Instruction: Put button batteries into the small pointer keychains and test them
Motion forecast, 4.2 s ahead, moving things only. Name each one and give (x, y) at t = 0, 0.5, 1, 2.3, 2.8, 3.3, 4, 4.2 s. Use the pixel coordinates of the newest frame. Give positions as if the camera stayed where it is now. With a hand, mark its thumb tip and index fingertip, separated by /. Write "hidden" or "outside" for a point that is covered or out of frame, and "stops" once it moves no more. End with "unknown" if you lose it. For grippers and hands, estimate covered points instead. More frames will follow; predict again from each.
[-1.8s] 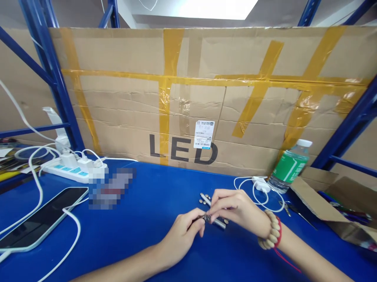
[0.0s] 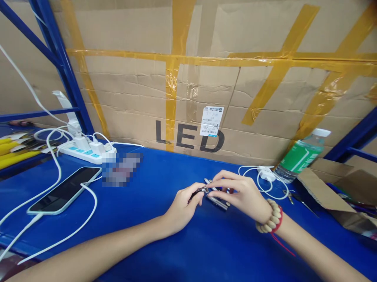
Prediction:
small silver button battery: (207, 190) (207, 197) (207, 198) hidden hidden hidden hidden hidden
left hand: (203, 191)/(208, 199) (204, 198)/(204, 204) (203, 198)/(202, 204) (203, 190)/(206, 193) (203, 191)/(207, 197) (203, 195)/(208, 202) (203, 192)/(207, 196) (204, 193)/(208, 198)
right hand: (210, 193)/(206, 188) (206, 197)/(209, 199) (207, 199)/(210, 201) (208, 191)/(206, 184) (207, 195)/(208, 189) (206, 196)/(206, 194) (207, 191)/(204, 187) (208, 194)/(208, 193)

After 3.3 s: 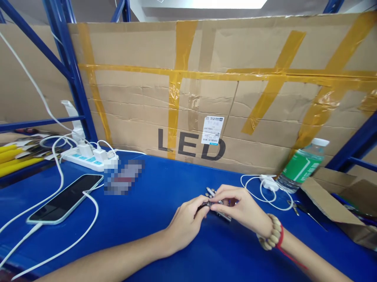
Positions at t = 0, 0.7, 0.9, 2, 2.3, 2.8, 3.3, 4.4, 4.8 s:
left hand: (207, 205)/(212, 213) (206, 202)/(210, 206) (207, 203)/(212, 208) (207, 208)/(206, 214) (207, 208)/(205, 212) (208, 209)/(208, 214) (211, 207)/(217, 202) (209, 205)/(211, 217) (209, 209)/(212, 219)
right hand: (210, 206)/(209, 204) (211, 201)/(207, 197) (212, 204)/(211, 203) (209, 210)/(213, 212) (209, 208)/(212, 212) (210, 213)/(213, 214) (211, 207)/(215, 210) (219, 205)/(213, 206) (217, 210)/(215, 210)

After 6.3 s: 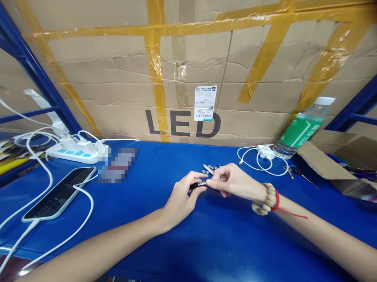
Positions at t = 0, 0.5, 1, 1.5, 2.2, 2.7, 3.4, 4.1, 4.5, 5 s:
left hand: (205, 186)/(207, 180) (202, 180)/(203, 191) (204, 183)/(207, 193) (203, 186)/(203, 192) (202, 185)/(202, 191) (207, 187)/(206, 186) (202, 182)/(206, 184) (202, 181)/(207, 189) (203, 183)/(209, 192) (205, 185)/(209, 194)
right hand: (204, 186)/(215, 190) (209, 183)/(205, 176) (210, 185)/(208, 181) (206, 186)/(210, 187) (202, 186)/(212, 189) (202, 184)/(208, 189) (206, 181)/(208, 176) (215, 180)/(206, 180) (218, 177)/(208, 184) (217, 181)/(209, 185)

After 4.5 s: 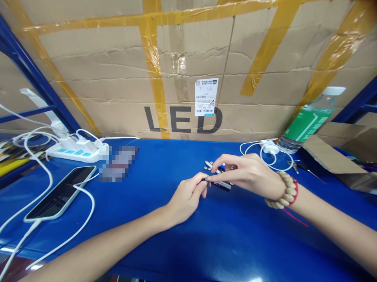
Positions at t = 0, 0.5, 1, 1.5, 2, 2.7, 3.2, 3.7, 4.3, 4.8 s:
black pointer keychain body: (204, 180) (206, 182) (205, 183) (203, 184) (203, 186) (200, 185) (200, 184) (200, 184) (200, 180) (196, 173)
left hand: (206, 180)/(211, 189) (207, 182)/(212, 191) (207, 183)/(212, 192) (207, 184)/(210, 191) (210, 188)/(213, 188) (207, 186)/(206, 190) (206, 185)/(207, 188) (206, 185)/(208, 186) (207, 180)/(214, 182) (200, 172)/(204, 178)
right hand: (221, 174)/(210, 181) (220, 178)/(212, 182) (217, 178)/(212, 183) (209, 183)/(213, 186) (209, 189)/(216, 190) (206, 189)/(217, 191) (205, 186)/(216, 189) (206, 186)/(219, 190) (206, 177)/(216, 185) (228, 163)/(228, 164)

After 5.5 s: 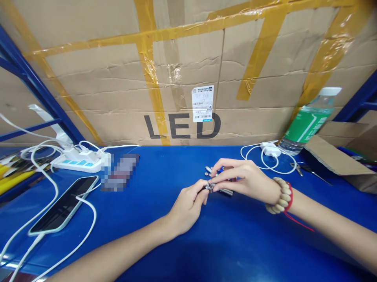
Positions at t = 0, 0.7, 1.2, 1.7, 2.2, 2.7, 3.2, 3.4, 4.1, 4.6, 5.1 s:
black pointer keychain body: (206, 187) (208, 189) (207, 192) (206, 194) (204, 193) (199, 190) (203, 192) (204, 193) (202, 192) (201, 186) (197, 185)
left hand: (207, 188)/(211, 197) (207, 191)/(213, 198) (206, 194)/(212, 201) (207, 195)/(214, 201) (207, 194)/(215, 191) (206, 191)/(210, 191) (209, 192)/(215, 189) (210, 192)/(213, 194) (207, 191)/(212, 193) (206, 187)/(213, 183) (203, 183)/(209, 185)
right hand: (214, 188)/(208, 184) (216, 186)/(212, 188) (214, 188)/(213, 191) (215, 188)/(215, 192) (210, 191)/(214, 191) (207, 190)/(210, 191) (211, 191)/(214, 192) (212, 191)/(216, 193) (209, 189)/(218, 201) (205, 185)/(213, 199) (204, 183)/(211, 187)

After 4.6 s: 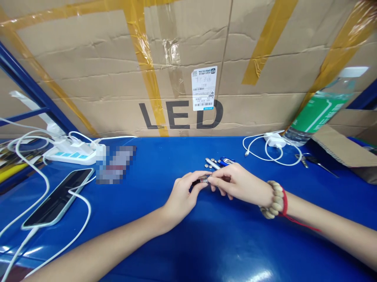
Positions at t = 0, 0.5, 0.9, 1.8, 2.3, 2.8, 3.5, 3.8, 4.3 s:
black pointer keychain body: (200, 179) (197, 178) (199, 178) (203, 187) (206, 185) (206, 189) (213, 193) (211, 193) (204, 188)
left hand: (206, 180)/(213, 175) (203, 176)/(210, 178) (204, 177)/(209, 182) (211, 186)/(212, 186) (211, 185)/(217, 187) (211, 188)/(217, 194) (212, 194)/(218, 202) (211, 193)/(219, 199) (210, 189)/(217, 189)
right hand: (205, 178)/(214, 192) (204, 177)/(212, 180) (208, 177)/(206, 174) (211, 185)/(215, 185) (213, 186)/(217, 182) (214, 186)/(218, 188) (214, 194)/(223, 197) (214, 194)/(224, 202) (208, 187)/(223, 200)

